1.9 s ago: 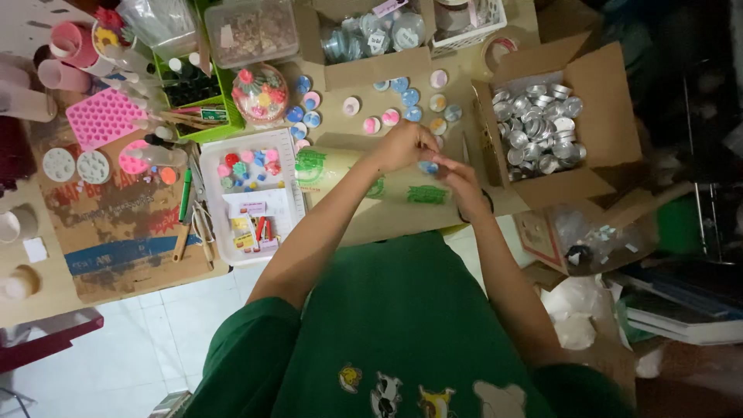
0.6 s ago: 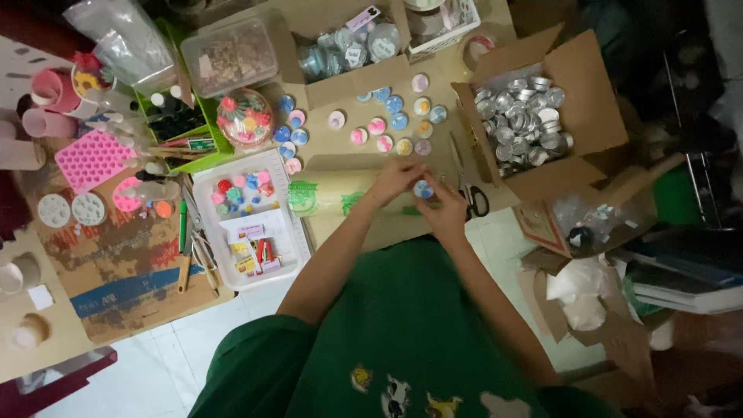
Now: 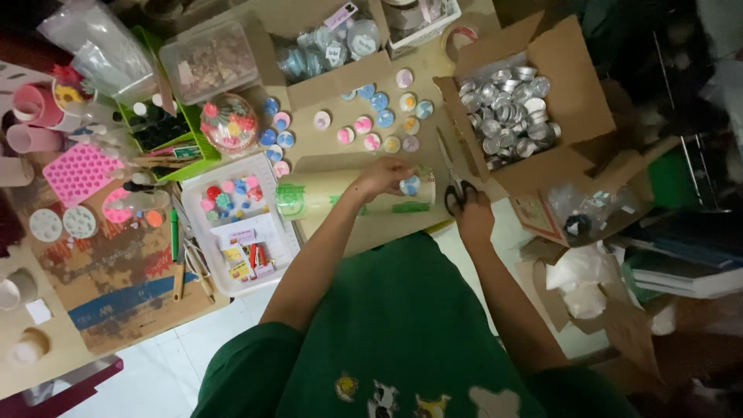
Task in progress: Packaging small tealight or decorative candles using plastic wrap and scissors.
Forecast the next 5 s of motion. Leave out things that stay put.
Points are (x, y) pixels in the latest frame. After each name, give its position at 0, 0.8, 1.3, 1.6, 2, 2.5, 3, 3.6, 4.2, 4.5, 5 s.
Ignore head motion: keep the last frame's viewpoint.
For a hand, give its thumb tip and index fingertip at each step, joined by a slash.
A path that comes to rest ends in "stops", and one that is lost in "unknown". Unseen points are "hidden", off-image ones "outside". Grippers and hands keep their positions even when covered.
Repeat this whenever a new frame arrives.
white tealight candle with blue spots: (410, 185) (412, 171) (412, 169) (411, 165) (404, 124) (412, 150) (418, 167) (422, 183) (427, 205) (427, 210) (422, 212)
black-handled scissors: (454, 180) (460, 214) (444, 205) (435, 202) (478, 200) (462, 179) hidden hidden (454, 191) stops
left hand: (413, 170)/(411, 171) (416, 161)/(414, 163) (418, 156)/(414, 162) (421, 151)/(417, 155) (393, 112)/(397, 113) (393, 133)/(405, 139) (400, 147)/(413, 152) (435, 207)/(420, 164) (439, 236)/(434, 184) (435, 240)/(432, 189) (437, 240)/(425, 189)
right hand: (449, 200)/(467, 187) (468, 233)/(483, 214) (454, 227)/(464, 208) (445, 223)/(454, 204) (475, 217)/(485, 210) (462, 190)/(467, 190) (443, 162)/(440, 162) (435, 178)/(439, 180) (429, 209)/(454, 183) (433, 197)/(462, 189) (448, 212)/(447, 213)

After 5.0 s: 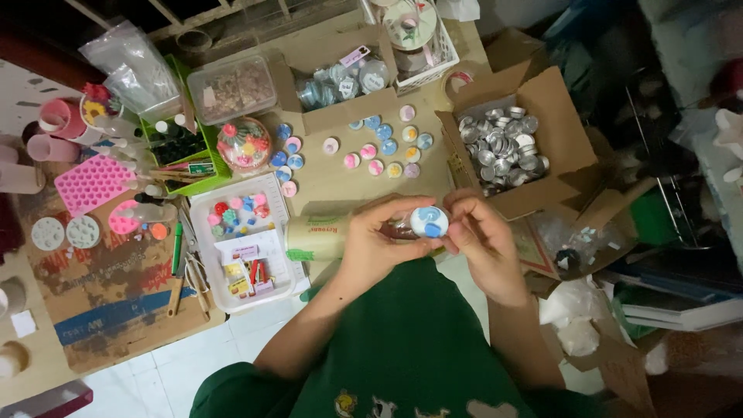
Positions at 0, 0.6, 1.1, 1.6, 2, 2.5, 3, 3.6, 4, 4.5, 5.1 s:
white tealight candle with blue spots: (428, 222) (431, 228) (437, 237) (434, 231) (454, 215) (441, 214) (426, 213) (426, 260) (367, 212) (328, 180) (328, 180)
plastic wrap roll with green print: (345, 237) (345, 237) (345, 237) (345, 237) (345, 237) (345, 237) (345, 237) (345, 237) (370, 248) (376, 237) (374, 240)
left hand: (441, 248)/(432, 201) (446, 258)/(435, 214) (441, 262)/(438, 210) (433, 258)/(441, 215) (442, 232)/(434, 159) (428, 202)/(437, 198) (413, 200)/(425, 205) (421, 254)/(426, 251) (342, 180)/(341, 194) (323, 184)/(318, 189) (303, 227)/(306, 228)
right hand: (453, 221)/(451, 224) (463, 207)/(454, 207) (442, 235)/(440, 241) (439, 249)/(445, 210) (436, 219)/(470, 199) (419, 209)/(458, 210) (436, 207)/(445, 208) (406, 240)/(415, 247) (464, 231)/(469, 233) (440, 232)/(448, 232) (440, 223)/(446, 225)

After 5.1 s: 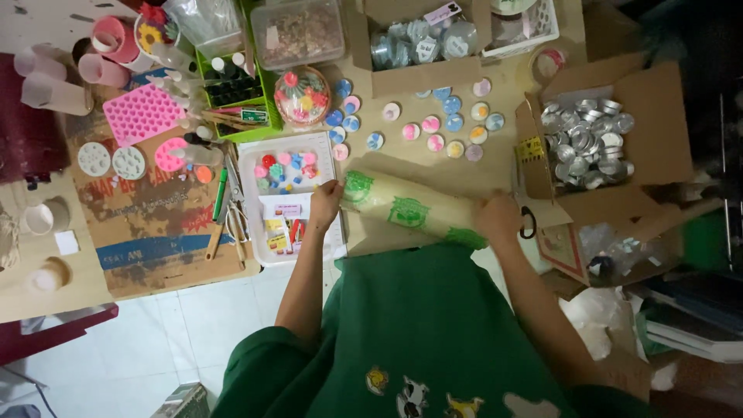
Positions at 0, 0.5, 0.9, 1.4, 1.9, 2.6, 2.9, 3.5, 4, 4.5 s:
light blue tealight candle: (441, 92) (441, 92) (441, 92) (441, 92) (444, 86) (448, 80) (463, 132) (556, 186) (453, 187) (449, 186)
plastic wrap roll with green print: (414, 209) (411, 202) (417, 199) (411, 201) (409, 194) (411, 180) (415, 183) (422, 196) stops
left hand: (340, 184)/(343, 185) (341, 179)/(345, 181) (341, 175)/(342, 177) (334, 188)/(331, 191) (454, 201)/(446, 205) (454, 206)/(458, 205) (457, 210)/(453, 213) (458, 230)/(454, 226) (451, 202)/(451, 201) (453, 181)/(454, 178)
right hand: (483, 200)/(488, 204) (443, 204)/(454, 195) (451, 195)/(453, 199) (456, 187)/(459, 194) (456, 142)/(459, 147) (435, 106)/(452, 99) (450, 166)/(461, 134) (514, 244)/(526, 182) (454, 183)/(441, 180) (455, 179)/(444, 175)

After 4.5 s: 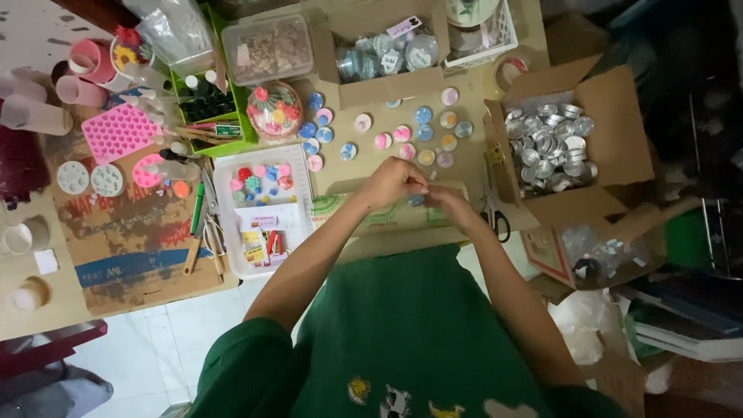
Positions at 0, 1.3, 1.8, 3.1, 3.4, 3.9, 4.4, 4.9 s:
black-handled scissors: (491, 206) (491, 206) (491, 206) (465, 270) (452, 251) (459, 258) (468, 244) (463, 237)
left hand: (424, 193)/(425, 190) (423, 196)/(424, 184) (417, 195)/(413, 192) (417, 185)/(419, 183) (413, 184)/(415, 181) (419, 187)/(418, 186) (417, 183)/(419, 180) (417, 179)/(418, 178)
right hand: (431, 191)/(420, 188) (414, 215)/(417, 193) (411, 214)/(416, 193) (485, 288)/(467, 301) (474, 251)/(447, 277) (462, 266)/(460, 282) (472, 270)/(492, 249) (463, 258)/(484, 237)

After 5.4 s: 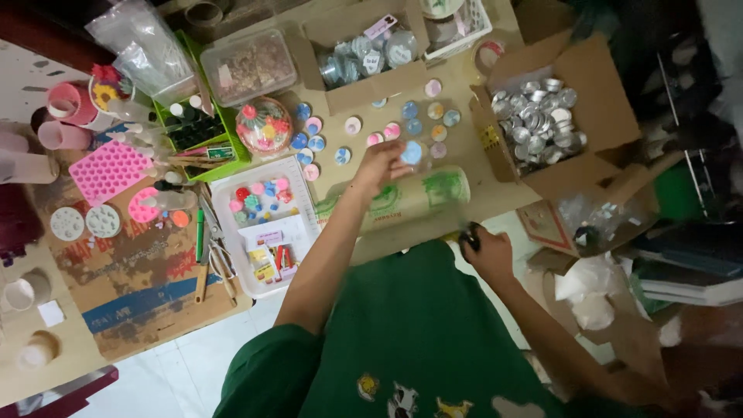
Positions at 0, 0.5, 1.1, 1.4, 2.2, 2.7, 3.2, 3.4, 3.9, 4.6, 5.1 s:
light blue tealight candle: (411, 152) (438, 162) (464, 179) (461, 191) (474, 208) (464, 216) (474, 234) (481, 228) (481, 220) (489, 228) (510, 214)
black-handled scissors: (467, 225) (476, 189) (475, 177) stops
left hand: (403, 146)/(404, 143) (423, 152)/(426, 156) (446, 167)/(452, 161) (452, 175)/(462, 169) (480, 237)/(483, 185) (475, 235)/(482, 194) (482, 245)/(493, 210) (487, 238)/(496, 202) (490, 242)/(503, 207) (484, 263)/(512, 166) (490, 210)/(494, 193)
right hand: (460, 239)/(471, 238) (472, 204)/(485, 196) (491, 169)/(490, 168) (482, 179)/(475, 182) (474, 201)/(474, 183) (479, 229)/(490, 212) (516, 210)/(510, 219) (493, 207)/(482, 214) (472, 202)/(458, 217) (473, 238)/(501, 210) (476, 204)/(530, 214)

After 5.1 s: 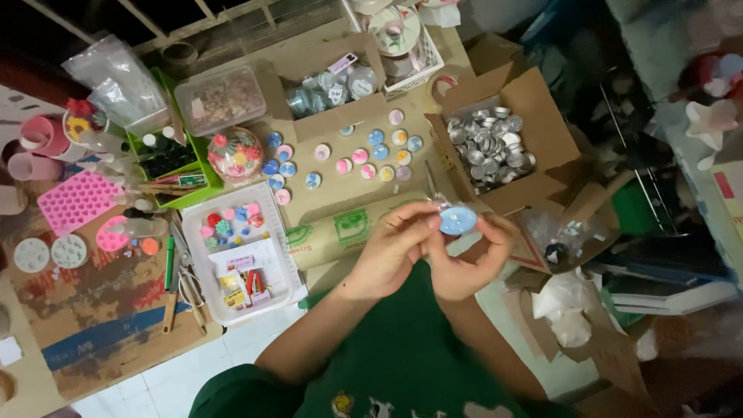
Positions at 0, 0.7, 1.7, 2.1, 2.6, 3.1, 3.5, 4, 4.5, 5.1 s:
light blue tealight candle: (456, 221) (440, 228) (433, 239) (380, 177) (358, 152) (350, 147) (343, 150) stops
plastic wrap roll with green print: (356, 228) (356, 228) (356, 228) (356, 228) (356, 228) (356, 228) (366, 238) (353, 239) (356, 246) (355, 238)
left hand: (442, 219)/(445, 205) (427, 220)/(436, 210) (426, 236)/(434, 225) (377, 171)/(375, 166) (351, 145)/(347, 142) (359, 157)/(347, 143) (278, 232)/(280, 229) (304, 247)/(294, 229) (320, 233)/(321, 233) (326, 263)/(315, 227)
right hand: (432, 217)/(479, 223) (467, 205)/(470, 209) (426, 228)/(432, 233) (454, 234)/(453, 236) (501, 257)/(490, 256) (435, 218)/(441, 216) (439, 244)/(442, 237) (436, 239)/(440, 240) (435, 251)/(444, 250) (335, 235)/(344, 232)

